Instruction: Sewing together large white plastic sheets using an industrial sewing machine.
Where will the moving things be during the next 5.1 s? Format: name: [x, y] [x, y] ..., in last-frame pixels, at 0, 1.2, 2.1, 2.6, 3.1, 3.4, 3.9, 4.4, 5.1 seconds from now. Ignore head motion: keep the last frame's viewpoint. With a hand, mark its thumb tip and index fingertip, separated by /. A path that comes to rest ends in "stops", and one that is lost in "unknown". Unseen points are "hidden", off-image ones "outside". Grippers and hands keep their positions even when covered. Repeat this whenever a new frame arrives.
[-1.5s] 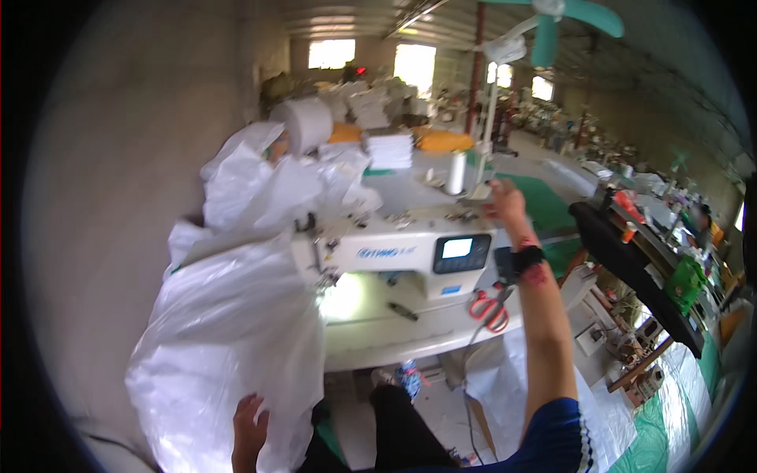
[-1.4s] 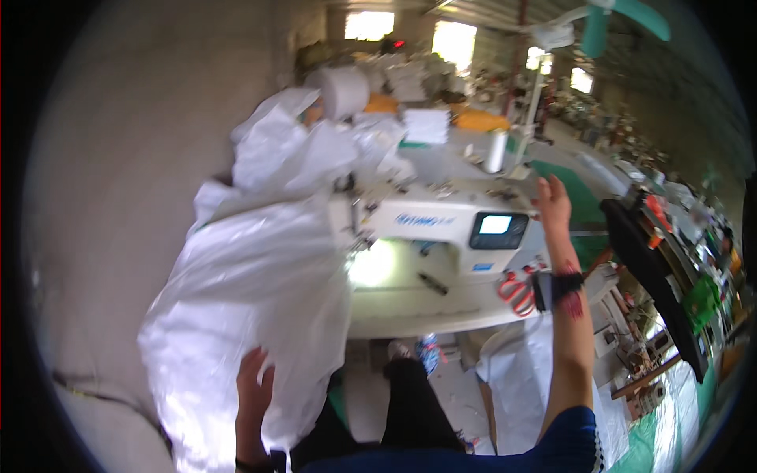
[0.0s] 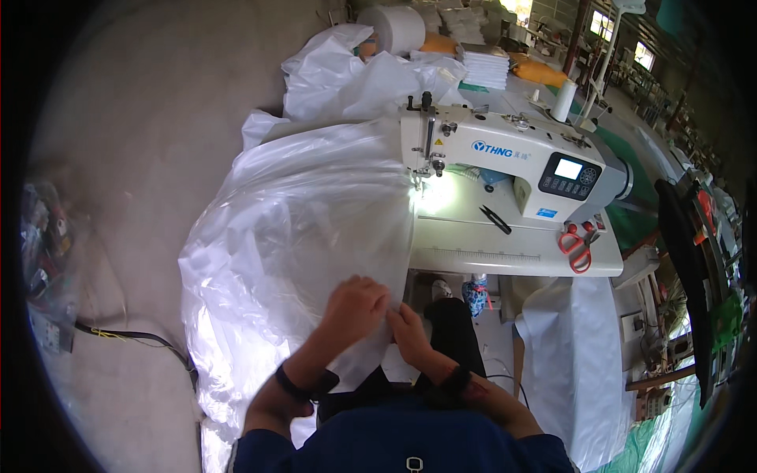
large translucent plastic sheet: [302, 248] [310, 234] [310, 220] [309, 253] [306, 264] [308, 270] [304, 270] [302, 243] [301, 221]
left hand: [382, 294]/[379, 289] [321, 245]/[312, 225] [336, 194]/[328, 181] [381, 319]/[375, 313] [369, 324]/[367, 319] [399, 341]/[395, 338] [407, 409]/[410, 399] [305, 320]/[333, 306] [288, 279]/[276, 265]
right hand: [387, 312]/[381, 309] [415, 265]/[421, 242] [405, 258]/[406, 255] [392, 359]/[387, 354] [400, 326]/[401, 317] [406, 328]/[400, 328] [414, 334]/[417, 309] [417, 292]/[414, 273] [412, 233]/[413, 227]

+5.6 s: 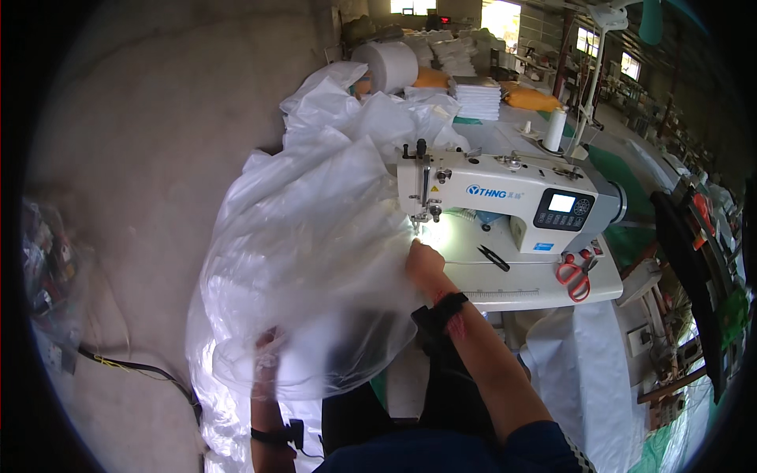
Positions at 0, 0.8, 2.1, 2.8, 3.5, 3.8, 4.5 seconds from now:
left hand: [280, 336]/[278, 323] [373, 403]/[380, 398] [404, 313]/[410, 295] [393, 293]/[390, 282] [409, 314]/[417, 295] [356, 306]/[371, 290] [405, 283]/[418, 272]
right hand: [415, 253]/[417, 251] [429, 283]/[423, 285] [426, 280]/[421, 283] [428, 291]/[419, 284] [424, 287]/[429, 276] [422, 305]/[428, 280] [423, 280]/[423, 271]

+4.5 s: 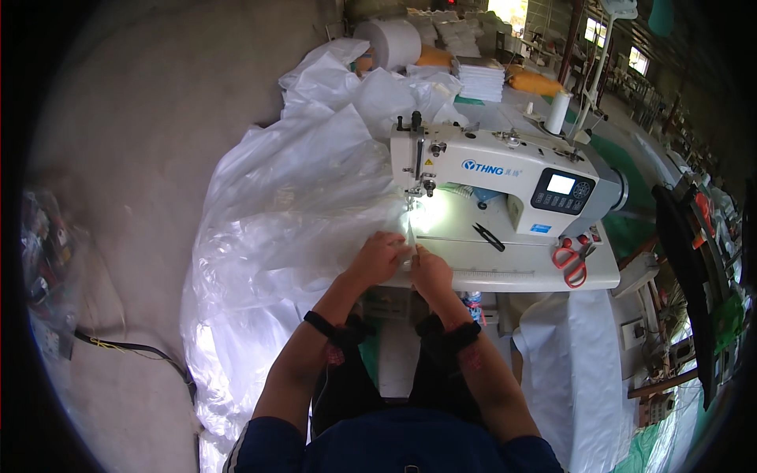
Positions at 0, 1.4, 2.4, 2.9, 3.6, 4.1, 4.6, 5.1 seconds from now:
large translucent plastic sheet: [290, 227] [282, 196] [243, 242] [275, 280] [268, 288] [272, 288] [278, 294] [285, 300]
left hand: [397, 258]/[410, 248] [374, 215]/[377, 203] [330, 266]/[330, 264] [229, 258]/[191, 243] [119, 308]/[116, 310] [266, 241]/[258, 225] [375, 295]/[353, 279] [315, 336]/[317, 331]
right hand: [415, 256]/[416, 247] [408, 233]/[412, 233] [334, 314]/[331, 295] [415, 371]/[408, 357] [356, 370]/[351, 361] [349, 386]/[347, 387] [358, 363]/[357, 356] [345, 386]/[345, 382]

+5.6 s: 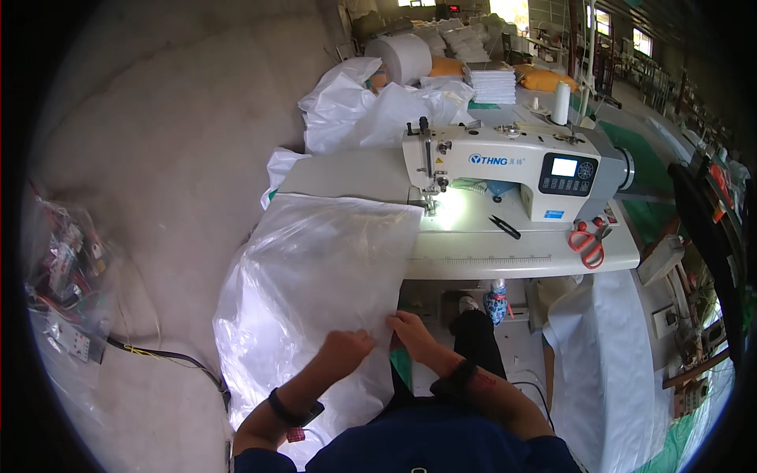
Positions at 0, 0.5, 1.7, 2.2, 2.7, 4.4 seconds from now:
large translucent plastic sheet: [319, 296] [310, 288] [377, 281] [382, 275] [245, 340] [245, 340]
white woven plastic sheet: [603, 355] [603, 355] [611, 376] [608, 375] [647, 311] [271, 286]
white woven plastic sheet: hidden hidden hidden hidden [630, 380] [601, 338]
left hand: [368, 349]/[367, 348] [421, 226]/[421, 207] [394, 209]/[392, 197] [394, 197]/[390, 183] [572, 318]/[568, 310] [234, 373]/[244, 366]
right hand: [386, 316]/[380, 322] [379, 335]/[377, 336] [614, 472]/[611, 472] [633, 415]/[638, 438] [531, 380]/[546, 362] [604, 375]/[616, 361]

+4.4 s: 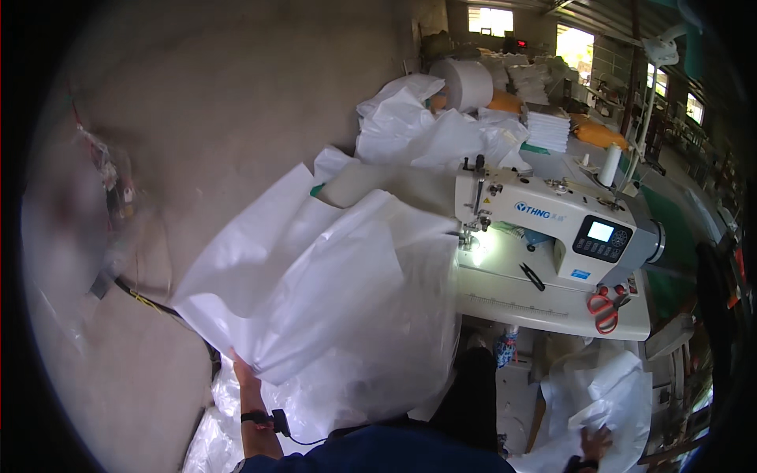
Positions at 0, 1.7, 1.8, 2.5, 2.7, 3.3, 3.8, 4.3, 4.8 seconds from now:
large translucent plastic sheet: [396, 355] [396, 355] [396, 355] [396, 355] [396, 355] [396, 355] [396, 355] [255, 325] [252, 325]
white woven plastic sheet: [296, 278] [379, 298] [380, 298] [387, 301] [386, 299] [384, 300] [384, 305] [379, 300] [376, 295]
left hand: [233, 348]/[245, 344] [438, 241]/[432, 237] [440, 242]/[435, 238] [452, 246]/[450, 243] [452, 243]/[447, 243] [463, 244]/[460, 248] [465, 247]/[463, 249] [465, 249]/[455, 250] [462, 263]/[463, 252]
right hand: [587, 438]/[602, 427] [417, 366]/[412, 370] [425, 366]/[419, 370] [460, 252]/[456, 257] [453, 251]/[452, 253] [452, 281]/[458, 279] [469, 256]/[466, 263] [459, 269]/[464, 265] [457, 280]/[465, 265]

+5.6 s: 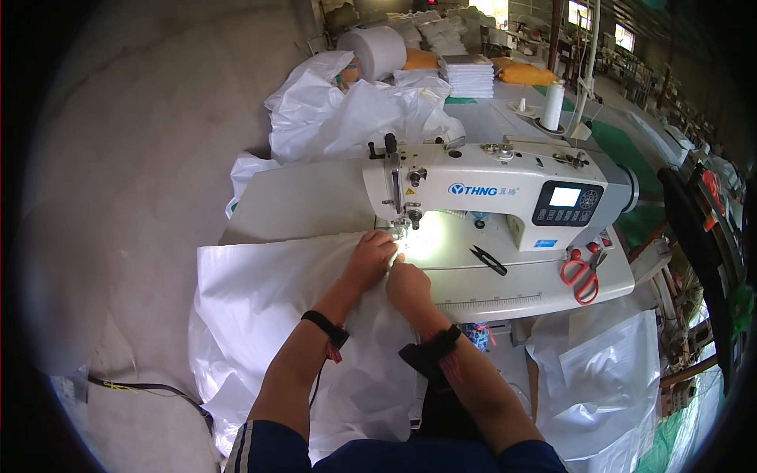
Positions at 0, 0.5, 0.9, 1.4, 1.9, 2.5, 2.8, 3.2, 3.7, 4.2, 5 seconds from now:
large translucent plastic sheet: [215, 396] [218, 415] [229, 437] [217, 412] [218, 419] [216, 421] [213, 418] [195, 389] outside stops
white woven plastic sheet: [305, 337] [306, 337] [301, 332] [301, 337] [301, 334] [296, 329] [294, 314] [292, 279] [270, 310] [277, 331] [281, 346]
left hand: [391, 254]/[397, 247] [409, 272]/[406, 261] [407, 268]/[405, 254] [406, 274]/[405, 259] [404, 271]/[404, 258] [370, 283]/[366, 272] [309, 298]/[302, 286] [302, 241]/[306, 227] [287, 283]/[277, 265] [281, 399]/[279, 397] [342, 401]/[341, 393]
right hand: [397, 273]/[403, 261] [407, 297]/[411, 298] [421, 216]/[416, 215] [422, 212]/[416, 213] [424, 242]/[419, 242] [396, 343]/[393, 334] [338, 349]/[331, 337] [299, 291]/[298, 282] [336, 397]/[332, 391] [360, 405]/[358, 405] [341, 430]/[345, 421]

